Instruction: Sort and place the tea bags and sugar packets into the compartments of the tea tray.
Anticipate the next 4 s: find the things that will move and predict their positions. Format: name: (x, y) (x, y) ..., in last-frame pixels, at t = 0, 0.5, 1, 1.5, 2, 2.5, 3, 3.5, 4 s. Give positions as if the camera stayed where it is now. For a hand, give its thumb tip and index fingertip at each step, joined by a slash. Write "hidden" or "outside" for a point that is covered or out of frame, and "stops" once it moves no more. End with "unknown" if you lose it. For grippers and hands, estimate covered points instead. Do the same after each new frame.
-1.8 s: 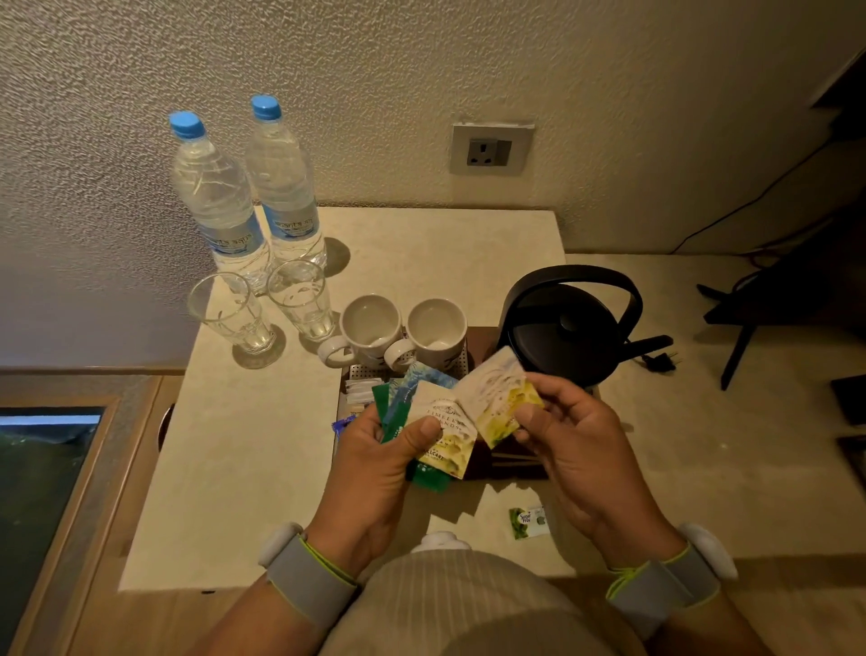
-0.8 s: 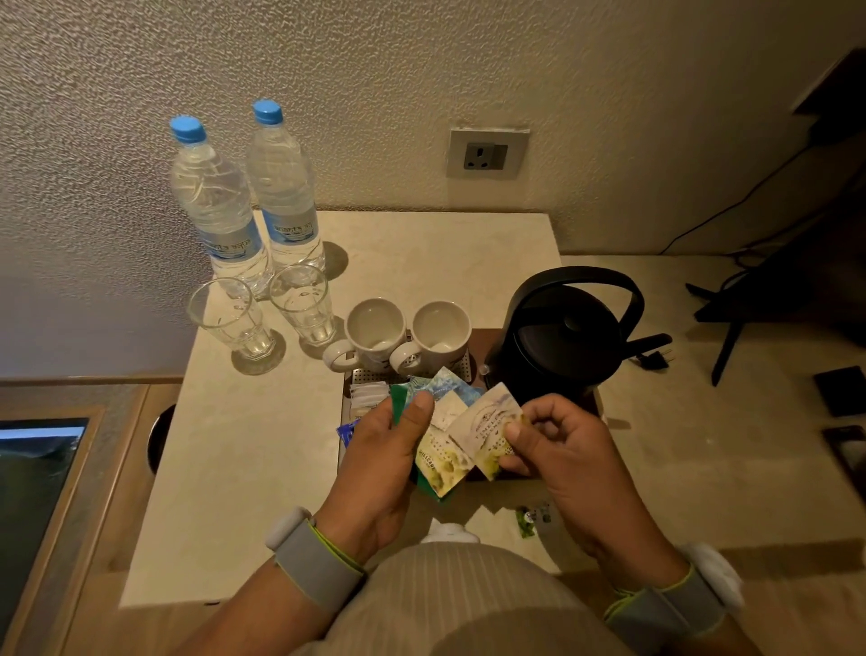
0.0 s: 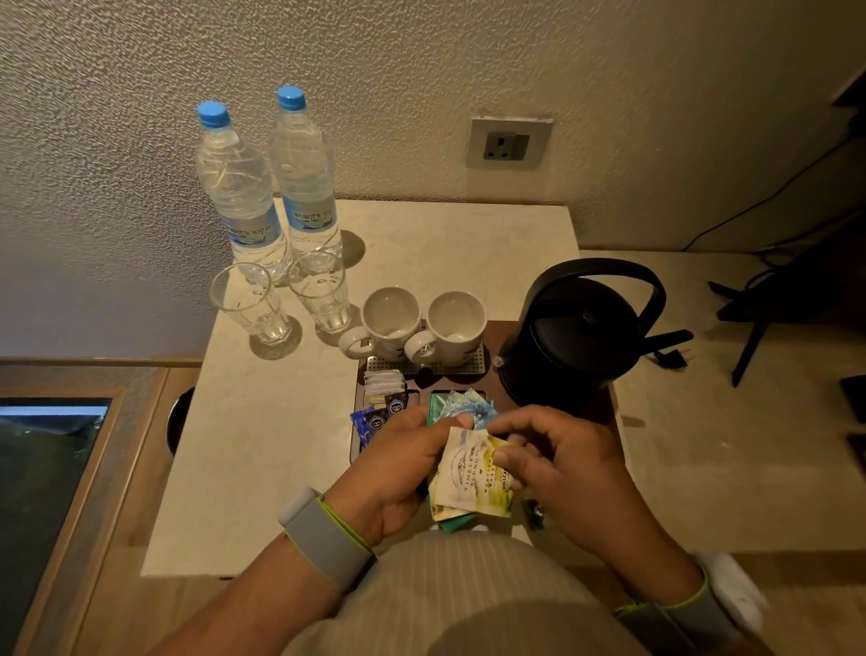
yellow and white tea bag: (476, 472) (480, 498) (486, 484) (482, 501) (453, 400) (439, 397) (441, 395) (451, 389) (450, 386)
yellow and white tea bag: (441, 492) (443, 487) (445, 482) hidden hidden hidden hidden (448, 373) (450, 368)
green tea bag: (455, 521) (447, 501) (438, 481) (432, 498) (365, 405) (360, 417) (362, 417) (369, 426) (367, 424)
green tea bag: (437, 407) (428, 410) (418, 414) (402, 429) (294, 368) (292, 368) (297, 367) (299, 379) (298, 379)
blue tea bags: (468, 411) (466, 420) (462, 419) (451, 433) (342, 349) (343, 356) (348, 357) (349, 364) (348, 366)
left hand: (470, 422)/(481, 420) (474, 436)/(485, 438) (448, 423)/(464, 414) (426, 436)/(441, 416) (324, 365)/(337, 347) (321, 369)/(338, 352) (329, 368)/(344, 356) (330, 380)/(345, 364) (330, 380)/(343, 362)
right hand: (499, 454)/(489, 431) (471, 495)/(467, 434) (499, 467)/(505, 458) (489, 475)/(478, 473) (473, 402)/(477, 374) (453, 408)/(467, 381) (446, 407)/(470, 366) (447, 401)/(465, 369) (449, 389)/(464, 370)

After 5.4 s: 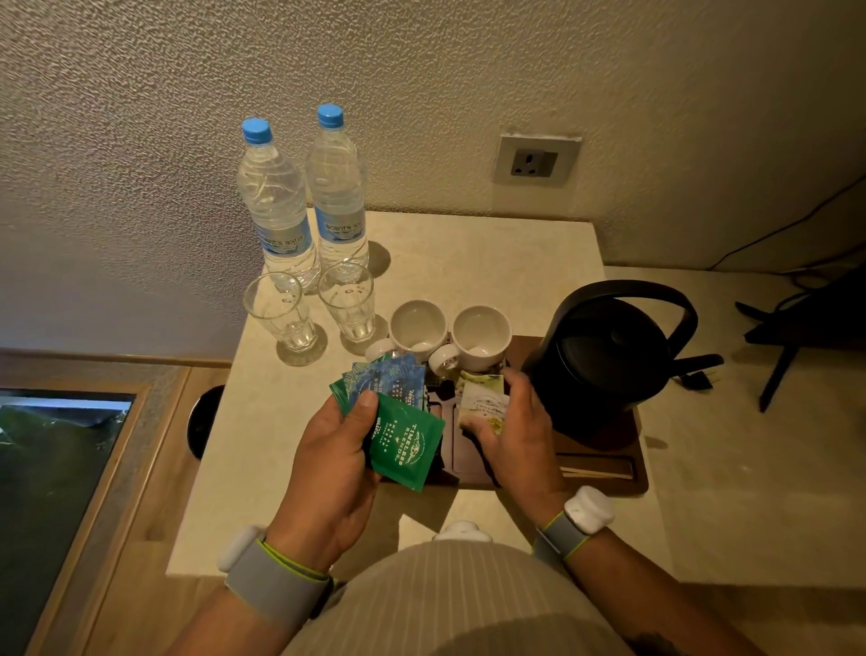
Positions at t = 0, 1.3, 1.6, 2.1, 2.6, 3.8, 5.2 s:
green tea bag: (403, 441) (412, 439) (446, 427) (490, 446) (535, 410) (500, 442) (499, 479)
green tea bag: (342, 394) (350, 392) (375, 384) (392, 409) (443, 421) (472, 448) (466, 434)
blue tea bags: (390, 380) (397, 382) (425, 372) (441, 395) (459, 458) (491, 483) (447, 475)
left hand: (370, 394)/(384, 378) (381, 394)/(393, 377) (407, 387)/(420, 369) (444, 418)/(438, 384) (476, 482)/(469, 434) (507, 522)/(488, 426) (470, 502)/(480, 461)
right hand: (466, 421)/(502, 372) (483, 422)/(492, 381) (467, 428)/(478, 404) (509, 435)/(501, 416) (540, 416)/(536, 397) (507, 444)/(514, 467) (491, 443)/(485, 416)

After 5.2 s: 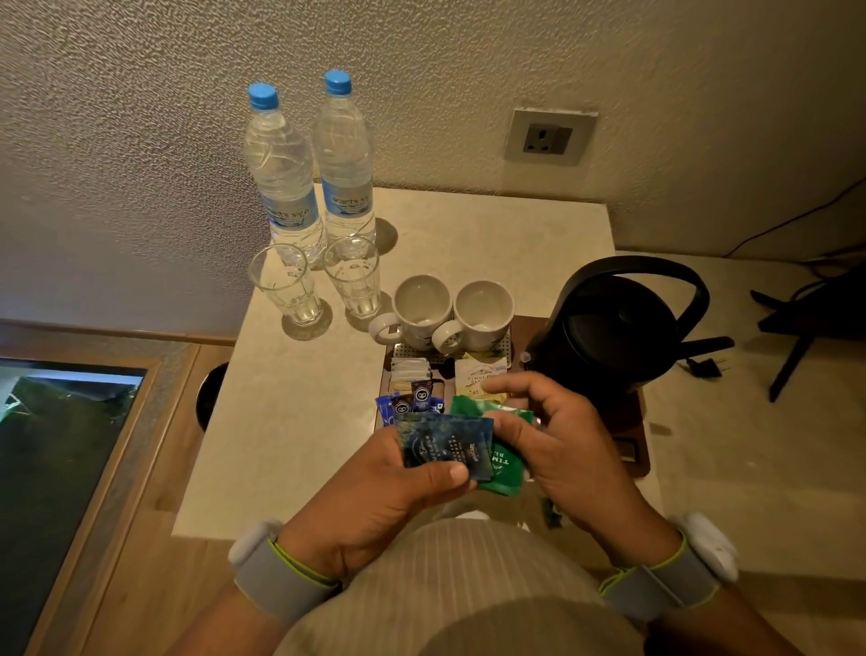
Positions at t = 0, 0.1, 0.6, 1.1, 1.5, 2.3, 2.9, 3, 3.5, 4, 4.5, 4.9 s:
green tea bag: (499, 452) (494, 435) (494, 410) (478, 408) (481, 388) stops
green tea bag: (468, 407) (467, 397) (473, 388) (478, 382) stops
blue tea bags: (448, 446) (444, 437) (439, 443) (419, 432) (439, 431) (500, 463) (481, 419) stops
small green and white packet: (553, 513) (553, 513) (553, 513) (553, 513) (553, 513) hidden hidden hidden hidden (578, 512) (541, 482) (484, 441)
left hand: (469, 473)/(481, 434) (466, 459)/(474, 420) (455, 459)/(464, 427) (438, 453)/(442, 438) (448, 448)/(456, 430) (479, 448)/(490, 427) (473, 474)/(475, 447) (476, 477)/(478, 446) (483, 475)/(483, 449) (521, 494)/(522, 477) (502, 488)/(500, 482) (467, 478)/(465, 475)
right hand: (493, 417)/(488, 390) (503, 417)/(496, 396) (509, 416)/(506, 406) (494, 408)/(505, 364) (508, 422)/(502, 396) (517, 465)/(516, 456) (496, 439)/(506, 396) (496, 439)/(511, 389) (492, 440)/(510, 381) (570, 516)/(573, 482) (531, 482)/(530, 478) (486, 440)/(483, 429)

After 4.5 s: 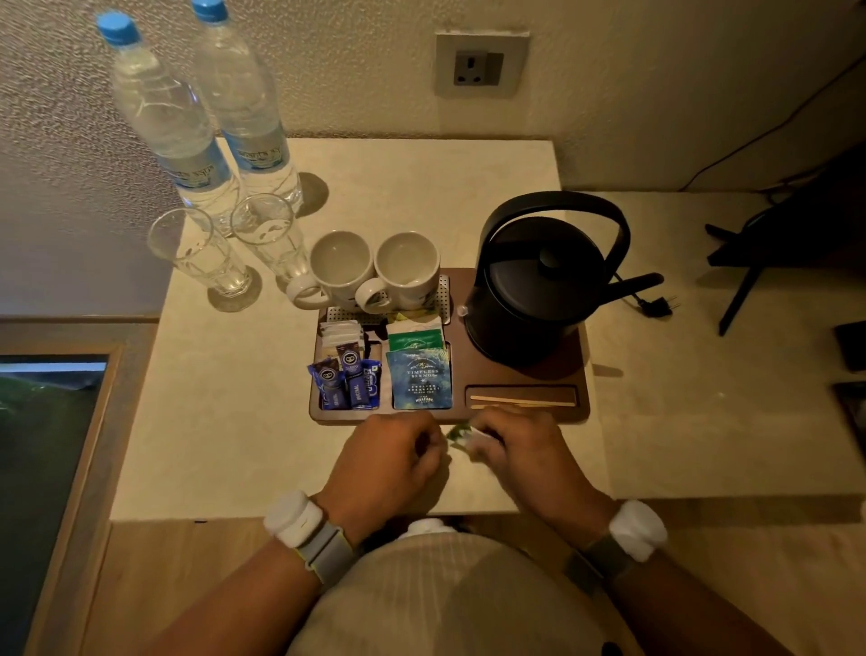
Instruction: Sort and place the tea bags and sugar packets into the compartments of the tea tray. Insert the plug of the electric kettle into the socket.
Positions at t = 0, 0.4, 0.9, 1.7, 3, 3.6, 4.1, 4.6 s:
small green and white packet: (465, 437) (409, 401) (409, 403) (424, 403) (489, 383) hidden hidden hidden
black kettle plug: (655, 307) (655, 307) (655, 307) (655, 307) hidden (642, 105) (480, 96) (470, 79)
left hand: (438, 445)/(437, 439) (403, 439)/(401, 435) (410, 428)/(411, 410) (424, 426)/(425, 415) (661, 404)/(705, 388) (645, 178)/(663, 152) (606, 180)/(602, 210) (593, 177)/(604, 202)
right hand: (468, 436)/(466, 433) (423, 399)/(420, 388) (433, 405)/(427, 387) (437, 412)/(431, 383) unknown

